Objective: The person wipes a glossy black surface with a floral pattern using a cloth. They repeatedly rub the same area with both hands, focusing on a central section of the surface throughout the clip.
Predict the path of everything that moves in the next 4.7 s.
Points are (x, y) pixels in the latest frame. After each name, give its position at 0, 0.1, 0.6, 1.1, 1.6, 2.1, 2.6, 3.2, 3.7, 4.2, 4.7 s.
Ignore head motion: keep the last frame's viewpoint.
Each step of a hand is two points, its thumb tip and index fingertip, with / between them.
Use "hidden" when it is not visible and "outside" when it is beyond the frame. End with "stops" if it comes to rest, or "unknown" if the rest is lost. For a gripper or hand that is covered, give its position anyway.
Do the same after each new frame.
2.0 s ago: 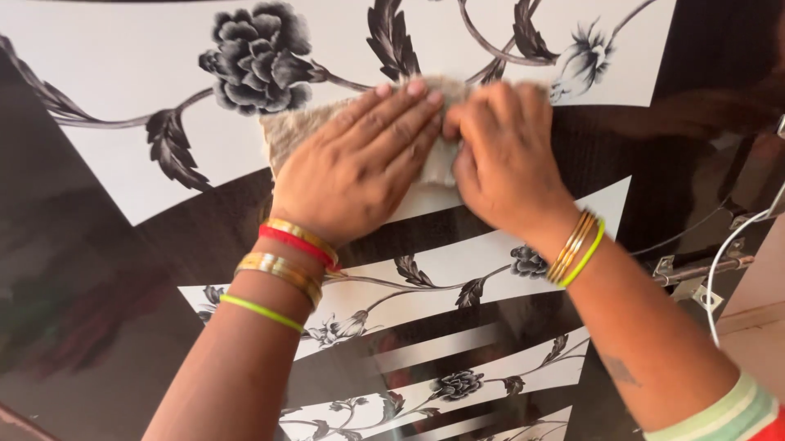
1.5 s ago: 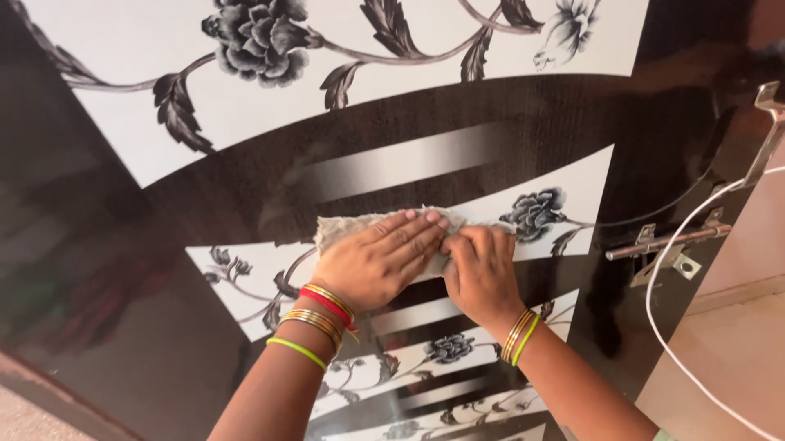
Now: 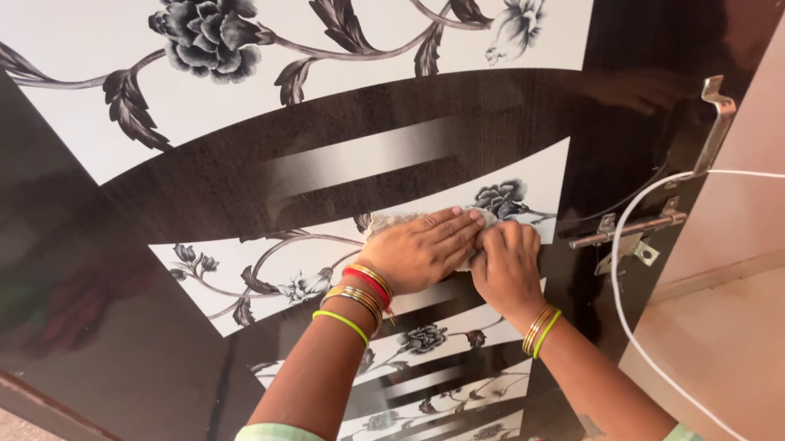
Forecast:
beige cleaning cloth: (448, 239) (451, 235) (425, 60) (410, 198) (425, 212) (487, 88) (469, 226) (474, 185) (489, 130) (476, 247) (485, 50)
left hand: (454, 260)/(473, 233) (451, 256)/(476, 227) (424, 84)/(458, 39) (411, 213)/(436, 178) (421, 244)/(442, 202) (490, 115)/(513, 53) (474, 263)/(491, 212) (485, 232)/(479, 173) (498, 191)/(506, 120) (477, 302)/(492, 246) (489, 141)/(494, 51)
right hand: (482, 252)/(483, 245) (488, 242)/(488, 237) (478, 56)/(477, 43) (450, 209)/(448, 190) (462, 207)/(463, 200) (539, 99)/(537, 63) (484, 254)/(508, 212) (492, 210)/(508, 152) (494, 177)/(521, 110) (482, 293)/(500, 240) (487, 106)/(507, 32)

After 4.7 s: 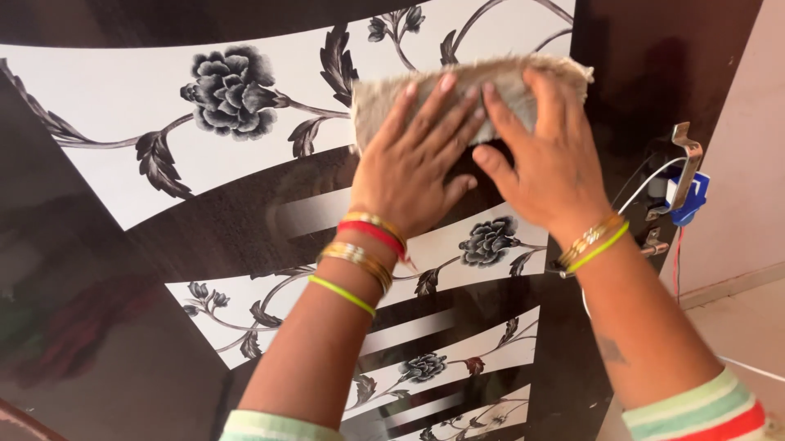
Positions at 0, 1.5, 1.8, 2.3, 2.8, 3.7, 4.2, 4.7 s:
beige cleaning cloth: (470, 107) (399, 92) (403, 179) (423, 293) (348, 140) (379, 280) (371, 245) (411, 195)
left hand: (478, 180)/(477, 107) (409, 183)/(418, 98) (406, 258)/(415, 187) (423, 356)/(430, 295) (369, 217)/(362, 142) (382, 346)/(386, 284) (368, 310)/(379, 252) (425, 266)/(418, 199)
right hand: (474, 152)/(487, 91) (401, 171)/(413, 82) (407, 242)/(417, 172) (429, 340)/(430, 286) (356, 199)/(361, 126) (388, 331)/(389, 270) (388, 298)/(376, 239) (416, 240)/(423, 180)

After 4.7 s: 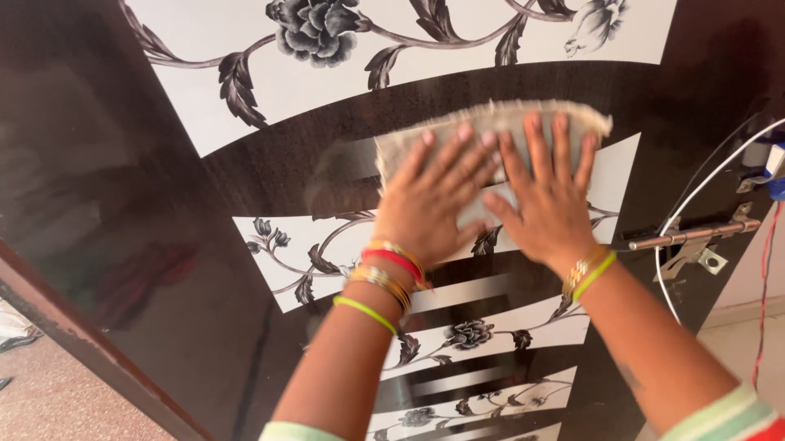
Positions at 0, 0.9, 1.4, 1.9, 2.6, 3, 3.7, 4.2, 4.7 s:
beige cleaning cloth: (488, 147) (566, 95) (568, 104) (534, 248) (558, 59) (510, 196) (491, 214) (426, 123) (422, 273)
left hand: (493, 224)/(496, 152) (560, 175)/(583, 95) (559, 182)/(583, 97) (527, 303)/(548, 244) (552, 143)/(557, 45) (514, 251)/(518, 182) (524, 250)/(491, 196) (454, 168)/(421, 110) (441, 300)/(417, 258)
right hand: (485, 197)/(503, 132) (556, 140)/(581, 84) (555, 148)/(596, 84) (532, 284)/(555, 239) (552, 113)/(573, 42) (513, 236)/(527, 180) (506, 257)/(498, 200) (439, 169)/(431, 111) (432, 308)/(428, 264)

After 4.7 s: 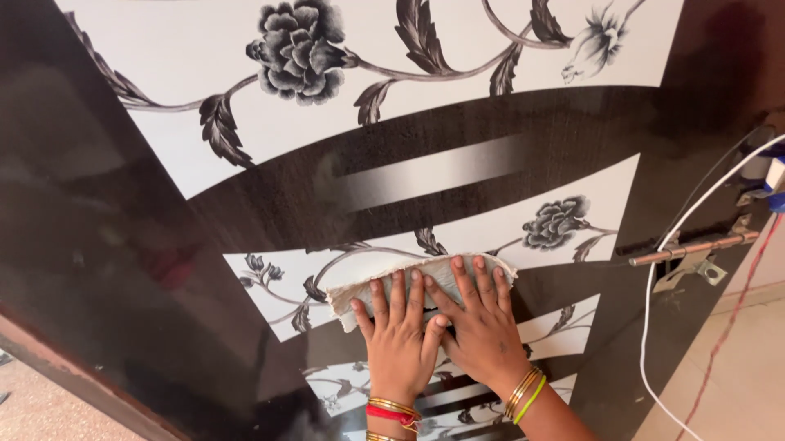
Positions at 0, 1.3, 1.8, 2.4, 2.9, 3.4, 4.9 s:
beige cleaning cloth: (421, 288) (413, 286) (543, 71) (539, 263) (553, 204) (552, 162) (441, 233)
left hand: (442, 314)/(415, 272) (442, 316)/(407, 271) (578, 132)/(548, 57) (564, 303)/(544, 252) (570, 247)/(552, 193) (569, 214)/(553, 155) (436, 297)/(436, 232)
right hand: (433, 323)/(426, 278) (430, 317)/(424, 276) (549, 121)/(562, 48) (531, 294)/(555, 248) (557, 244)/(570, 186) (542, 201)/(565, 143) (444, 284)/(446, 226)

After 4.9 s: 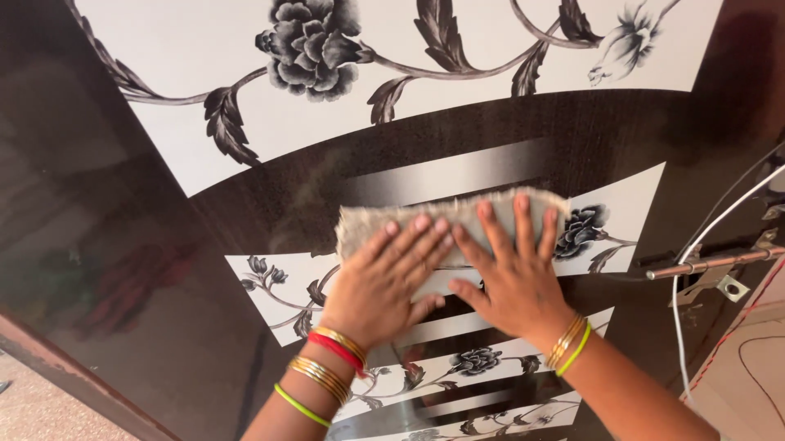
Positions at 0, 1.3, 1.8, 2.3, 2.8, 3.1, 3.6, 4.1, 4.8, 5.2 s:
beige cleaning cloth: (451, 233) (437, 215) (438, 261) (428, 114) (436, 282) (427, 259) (569, 60) (541, 240) (527, 56) (486, 120)
left hand: (444, 298)/(447, 231) (433, 293)/(433, 210) (429, 330)/(438, 262) (436, 202)/(422, 102) (429, 355)/(438, 281) (409, 341)/(435, 271) (564, 160)/(567, 51) (523, 307)/(547, 236) (522, 118)/(522, 71) (500, 144)/(538, 115)
right hand: (452, 285)/(456, 226) (439, 271)/(439, 207) (450, 307)/(439, 257) (433, 174)/(426, 98) (445, 331)/(439, 278) (455, 314)/(435, 259) (562, 126)/(573, 36) (534, 288)/(548, 230) (538, 128)/(536, 47) (504, 178)/(509, 100)

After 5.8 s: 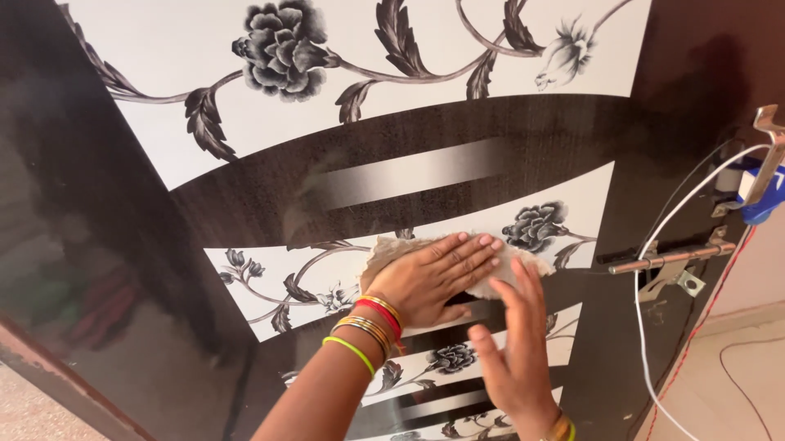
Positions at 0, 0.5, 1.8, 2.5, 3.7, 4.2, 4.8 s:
beige cleaning cloth: (451, 267) (472, 148) (501, 252) (415, 104) (436, 275) (516, 98) (528, 185)
left hand: (474, 313)/(498, 255) (475, 177)/(502, 120) (498, 305)/(495, 256) (443, 157)/(427, 114) (433, 302)/(425, 274) (548, 159)/(521, 126) (542, 235)/(526, 204)
right hand: (474, 327)/(485, 275) (398, 202)/(411, 126) (449, 265)/(465, 257) (360, 124)/(371, 89) (405, 309)/(390, 265) (476, 124)/(470, 77) (499, 212)/(496, 165)

